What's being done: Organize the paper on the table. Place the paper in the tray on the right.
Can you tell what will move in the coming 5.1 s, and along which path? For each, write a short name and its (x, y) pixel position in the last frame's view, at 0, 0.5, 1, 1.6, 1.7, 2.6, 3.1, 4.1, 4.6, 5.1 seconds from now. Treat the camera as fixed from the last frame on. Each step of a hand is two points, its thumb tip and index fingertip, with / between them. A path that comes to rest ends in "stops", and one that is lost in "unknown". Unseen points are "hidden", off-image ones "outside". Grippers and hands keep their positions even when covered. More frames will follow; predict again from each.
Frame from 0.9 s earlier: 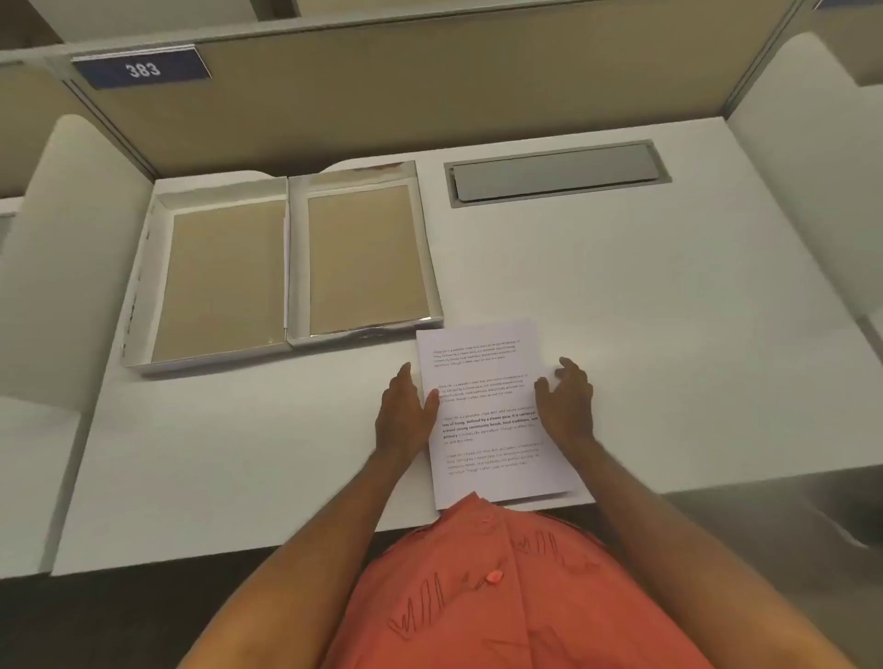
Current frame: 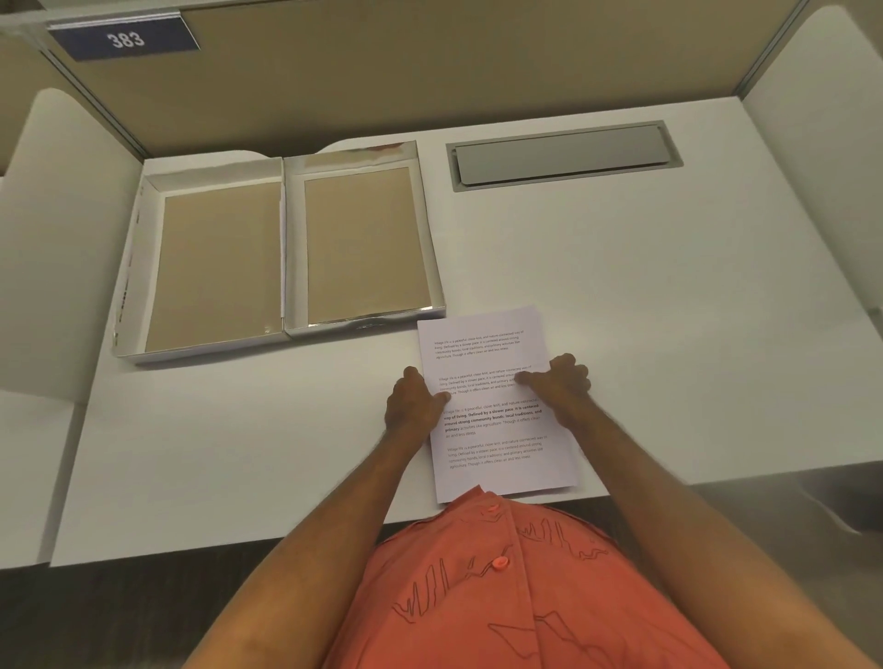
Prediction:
stack of printed paper: (494, 403) (494, 399) (494, 399) (492, 390) (485, 381) (489, 341) (477, 321) (353, 227) (355, 234) (354, 235)
left hand: (446, 395)/(420, 388) (447, 394)/(420, 387) (447, 394)/(420, 387) (443, 367)/(412, 365) (438, 357)/(423, 350) (437, 354)/(433, 325) (423, 362)/(430, 339) (317, 252)/(314, 247) (325, 264)/(310, 256) (315, 271)/(307, 244)
right hand: (517, 376)/(554, 369) (516, 376)/(552, 370) (518, 378)/(526, 378) (523, 368)/(527, 349) (524, 360)/(526, 339) (542, 364)/(532, 320) (523, 353)/(508, 322) (402, 247)/(405, 230) (407, 258)/(410, 233) (401, 255)/(402, 235)

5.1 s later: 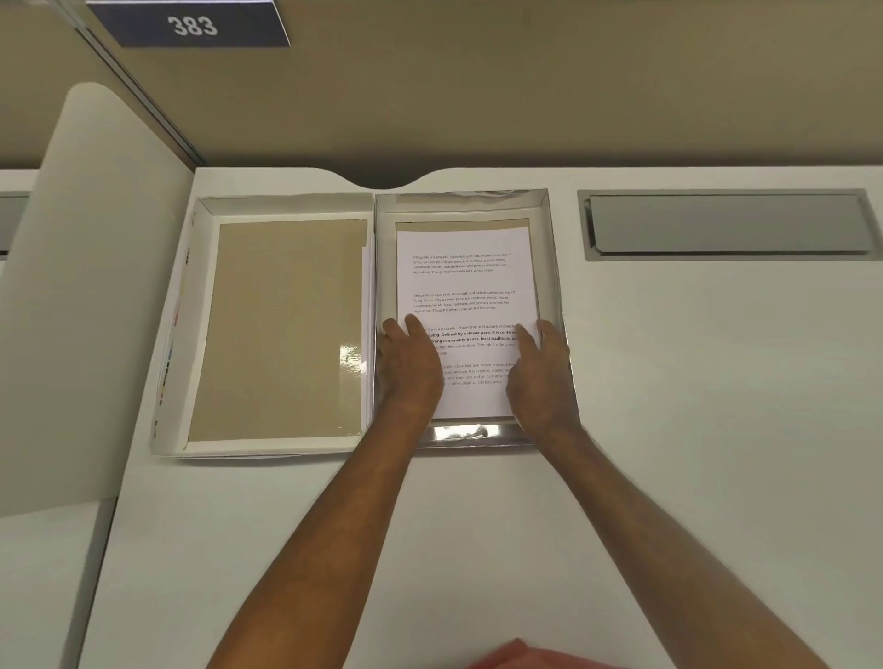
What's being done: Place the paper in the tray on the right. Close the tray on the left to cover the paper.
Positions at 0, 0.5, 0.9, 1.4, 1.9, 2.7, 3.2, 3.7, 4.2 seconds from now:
white cardboard box lid tray: (276, 328) (276, 328) (276, 328) (292, 330) (264, 320) (388, 280) (469, 317) (477, 317) (477, 320)
left hand: (415, 363)/(407, 322) (404, 358)/(394, 331) (253, 368)/(219, 345) (201, 368)/(166, 365) (140, 340)/(133, 332) (351, 361)/(358, 351) (396, 390)/(378, 372) (384, 393)/(382, 358) (382, 389)/(370, 358)
right hand: (529, 358)/(528, 326) (468, 374)/(478, 337) (369, 400)/(374, 355) (361, 417)/(371, 364) (362, 413)/(372, 362) (510, 308)/(487, 301) (586, 355)/(575, 348) (585, 379)/(584, 357) (580, 382)/(572, 386)

